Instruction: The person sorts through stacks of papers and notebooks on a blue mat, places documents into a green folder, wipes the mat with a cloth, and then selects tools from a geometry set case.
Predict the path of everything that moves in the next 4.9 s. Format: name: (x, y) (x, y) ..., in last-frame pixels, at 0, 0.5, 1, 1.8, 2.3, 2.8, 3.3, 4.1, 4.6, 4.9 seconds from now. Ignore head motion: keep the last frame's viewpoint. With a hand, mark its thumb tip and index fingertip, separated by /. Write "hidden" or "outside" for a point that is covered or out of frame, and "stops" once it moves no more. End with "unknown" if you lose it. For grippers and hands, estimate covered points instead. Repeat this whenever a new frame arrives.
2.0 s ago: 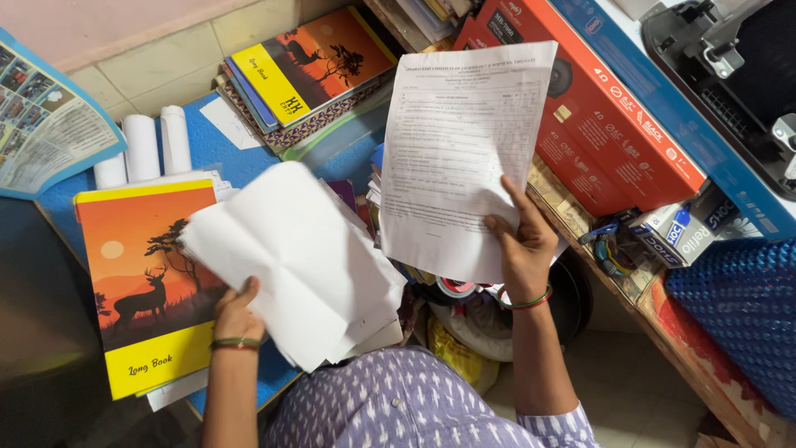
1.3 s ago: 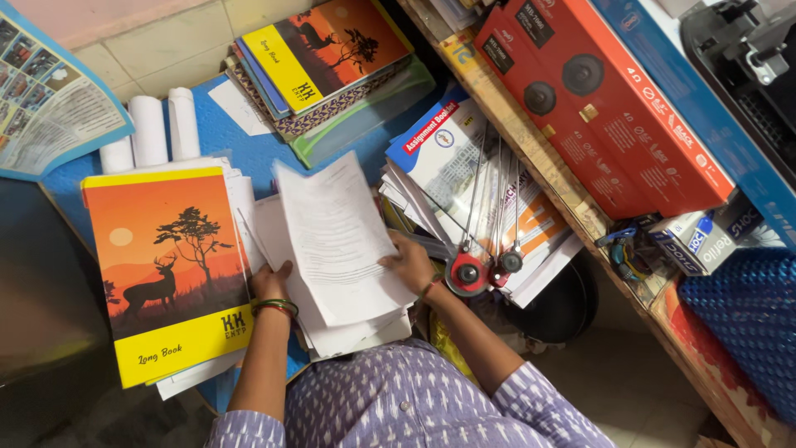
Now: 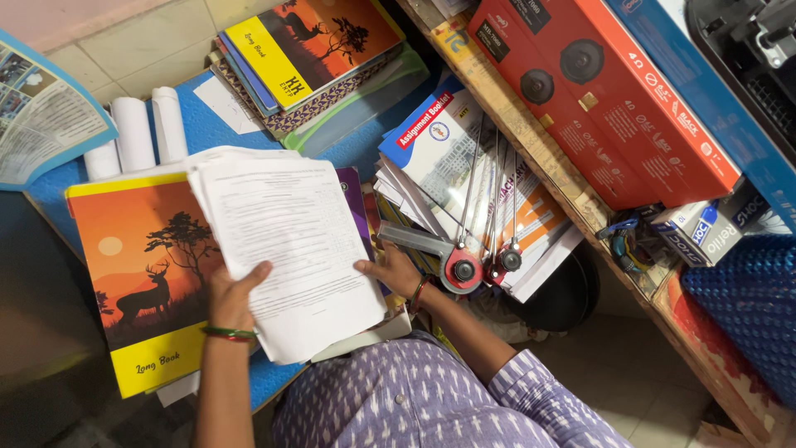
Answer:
stack of white printed papers: (286, 251) (282, 281) (256, 236) (286, 232) (239, 213) (280, 198) (377, 199) (373, 234) (403, 228) (486, 223)
orange deer notebooks with loose papers: (149, 284) (149, 284) (149, 284) (149, 284) (149, 284) (156, 280) (170, 279) (166, 275) (131, 276) (52, 253)
left hand: (270, 267)/(265, 249) (254, 299)/(246, 285) (263, 294)/(251, 270) (279, 296)/(264, 275) (240, 283)/(231, 278) (164, 303)/(89, 297) (176, 296)/(110, 302) (158, 293)/(106, 294) (124, 298)/(81, 297) (58, 305)/outside
right hand: (356, 267)/(376, 235) (346, 256)/(347, 256) (357, 251)/(354, 231) (361, 262)/(355, 254) (330, 259)/(328, 234) (346, 238)/(337, 215) (427, 256)/(425, 243) (434, 286)/(436, 283) (456, 291)/(455, 280) (510, 301)/(513, 285)

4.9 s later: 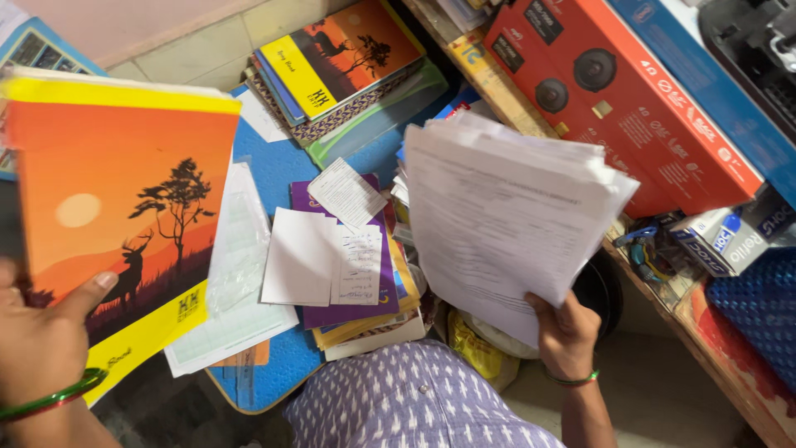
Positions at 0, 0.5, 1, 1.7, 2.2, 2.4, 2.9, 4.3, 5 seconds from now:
stack of white printed papers: (507, 221) (769, 272) outside (747, 291) (697, 265) (693, 257) (673, 232) (685, 230) (679, 212)
orange deer notebooks with loose papers: (122, 224) (418, 155) (474, 183) (497, 179) (483, 177) stops
folded white paper: (302, 258) (302, 258) (302, 258) (302, 258) (302, 258) (296, 251) (315, 244) (336, 257) (332, 260)
left hand: (117, 277)/(68, 279) (360, 197)/(350, 175) (432, 193)/(422, 178) (463, 188)/(434, 183) (438, 201)/(424, 193) (338, 238)/(312, 219) (291, 249)/(276, 229) (358, 273)/(342, 251) (298, 270)/(299, 252)
right hand: (530, 299)/(533, 282) (754, 370)/(786, 367) (760, 428)/outside (723, 373)/(745, 354) (718, 358)/(760, 303) (720, 348)/(745, 297) (696, 335)/(721, 303) (682, 334)/(697, 323) (683, 330)/(704, 324)

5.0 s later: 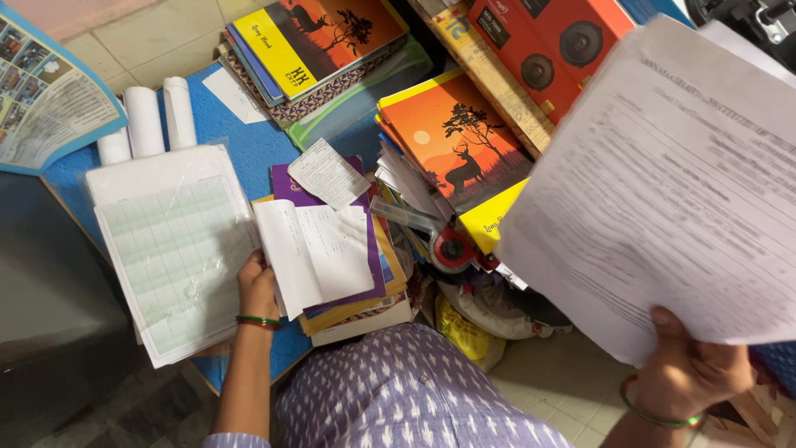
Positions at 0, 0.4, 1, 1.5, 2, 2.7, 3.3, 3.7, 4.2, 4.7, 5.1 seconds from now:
stack of white printed papers: (659, 193) (543, 184) (479, 199) (458, 208) (326, 357) (335, 357) (307, 221) (269, 256) (266, 297) (208, 292) (223, 257)
folded white paper: (311, 253) (310, 265) (315, 258) (314, 260) (279, 261) (317, 345) hidden hidden hidden hidden hidden
left hand: (278, 264)/(278, 245) (264, 287)/(259, 281) (298, 283)/(255, 266) (264, 275)/(254, 276) (285, 294)/(271, 253) (314, 378)/(323, 349) (170, 320)/(161, 239) (213, 278)/(203, 244) (236, 329)/(228, 306) (191, 313)/(170, 282) (205, 284)/(188, 267)
right hand: (664, 312)/(684, 305) (551, 283)/(561, 276) (519, 286)/(524, 277) (514, 283)/(514, 275) (430, 310)/(408, 304) (438, 300)/(433, 298) (427, 246)/(422, 228) (345, 262)/(337, 233) (320, 279)/(314, 268) (340, 303)/(339, 255) (360, 313)/(350, 273)

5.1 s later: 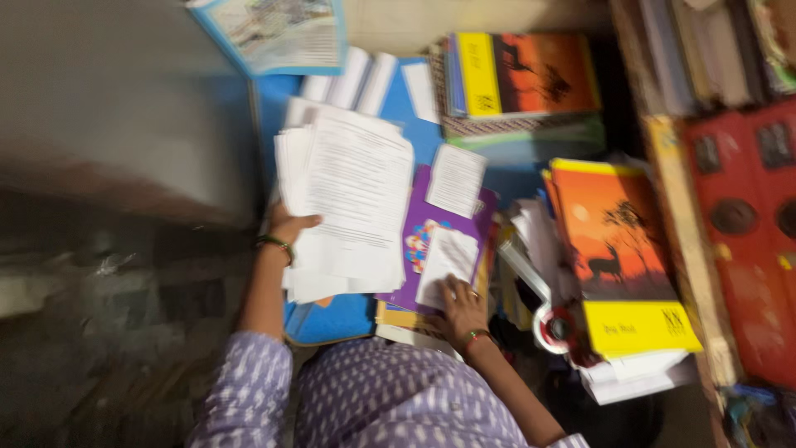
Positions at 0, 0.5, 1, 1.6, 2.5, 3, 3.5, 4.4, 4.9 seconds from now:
handwritten paper slip: (448, 266) (445, 280) (447, 273) (337, 201) (334, 209) (331, 209) (331, 206) (330, 206) (327, 200)
small printed paper slip: (455, 180) (455, 180) (455, 180) (455, 180) (462, 179) (450, 214) (450, 230) (434, 256) (428, 275)
left hand: (322, 220)/(314, 197) (314, 230)/(310, 200) (312, 234)/(311, 199) (312, 227)/(313, 201) (322, 212)/(318, 193) (319, 210)/(315, 193) (317, 208)/(315, 191) (317, 204)/(312, 188) (314, 200)/(307, 185)
right hand: (430, 320)/(440, 281) (437, 324)/(441, 299) (447, 313)/(443, 302) (364, 242)/(356, 230) (426, 240)/(447, 202) (427, 253)/(444, 233) (430, 260)/(440, 245) (422, 320)/(424, 270) (421, 320)/(422, 293)

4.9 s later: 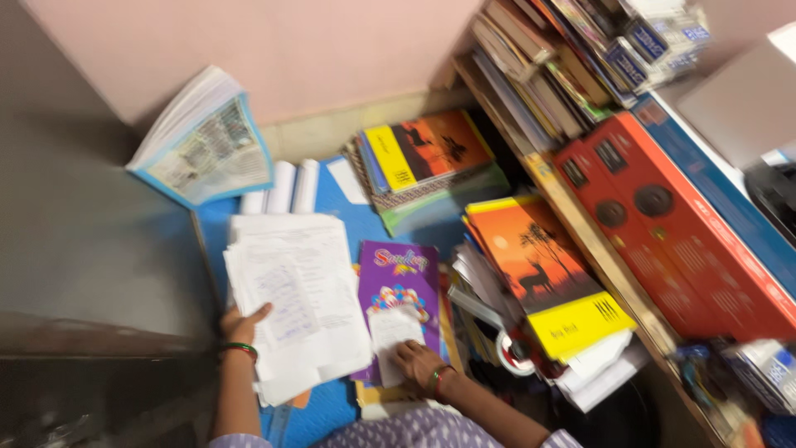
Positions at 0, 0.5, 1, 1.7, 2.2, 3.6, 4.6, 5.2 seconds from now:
stack of white printed papers: (298, 309) (292, 307) (284, 303) (286, 304) (285, 300) (290, 296) (280, 287) (289, 299)
handwritten paper slip: (284, 302) (280, 308) (265, 290) (265, 300) hidden hidden hidden hidden
small printed paper slip: (397, 342) (401, 303) (321, 299) (314, 302) (270, 292) (273, 294) (262, 284) (269, 292)
book stack with purple Sandeep cover: (399, 314) (399, 314) (399, 314) (399, 314) (399, 314) (399, 309) (405, 324) (409, 329)
left hand: (272, 305)/(261, 294) (265, 310)/(254, 292) (260, 308)/(252, 293) (260, 308)/(254, 295) (261, 303)/(253, 294) (268, 304)/(258, 288) (255, 297)/(246, 280) (263, 301)/(256, 289)
right hand: (403, 388)/(396, 362) (410, 322)/(413, 321) (313, 363)/(291, 326) (330, 291)/(338, 284) (296, 294)/(299, 260) (406, 331)/(439, 292) (421, 353)/(448, 323) (432, 346)/(438, 337)

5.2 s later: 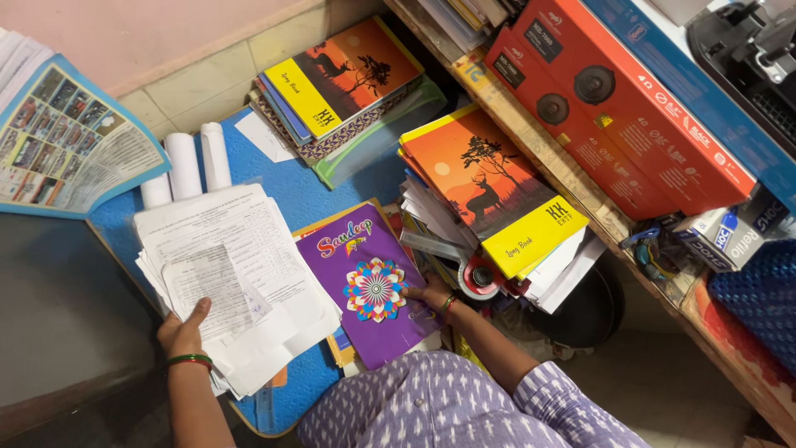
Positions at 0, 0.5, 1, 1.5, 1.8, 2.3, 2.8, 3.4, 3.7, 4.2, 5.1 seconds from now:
small printed paper slip: (209, 291) (210, 294) (213, 296) (213, 294) (222, 300) hidden hidden hidden hidden hidden hidden
book stack with purple Sandeep cover: (369, 286) (370, 284) (360, 285) (349, 277) (349, 253) (245, 270) (234, 283) (233, 286) (232, 278) (230, 280) (183, 292)
notebook stack with orange deer cover: (343, 78) (343, 78) (343, 78) (343, 78) (343, 78) (343, 78) (343, 78) (343, 78) (331, 80) (334, 75) (243, 209)
left hand: (209, 301)/(198, 290) (209, 304)/(198, 292) (212, 305)/(201, 295) (213, 304)/(204, 293) (217, 304)/(208, 295) (192, 310)/(196, 309) (208, 320)/(185, 307) (198, 322)/(185, 291) (205, 305)/(193, 282) (204, 313)/(194, 294) (199, 327)/(188, 315)
right hand: (401, 292)/(407, 280) (401, 294)/(400, 287) (386, 304)/(387, 277) (377, 313)/(382, 279) (388, 298)/(398, 273) (291, 276)/(291, 252) (287, 295)/(302, 271) (339, 149)/(338, 153) (334, 108)/(338, 125) (332, 100)/(332, 114) (297, 237)/(294, 224)

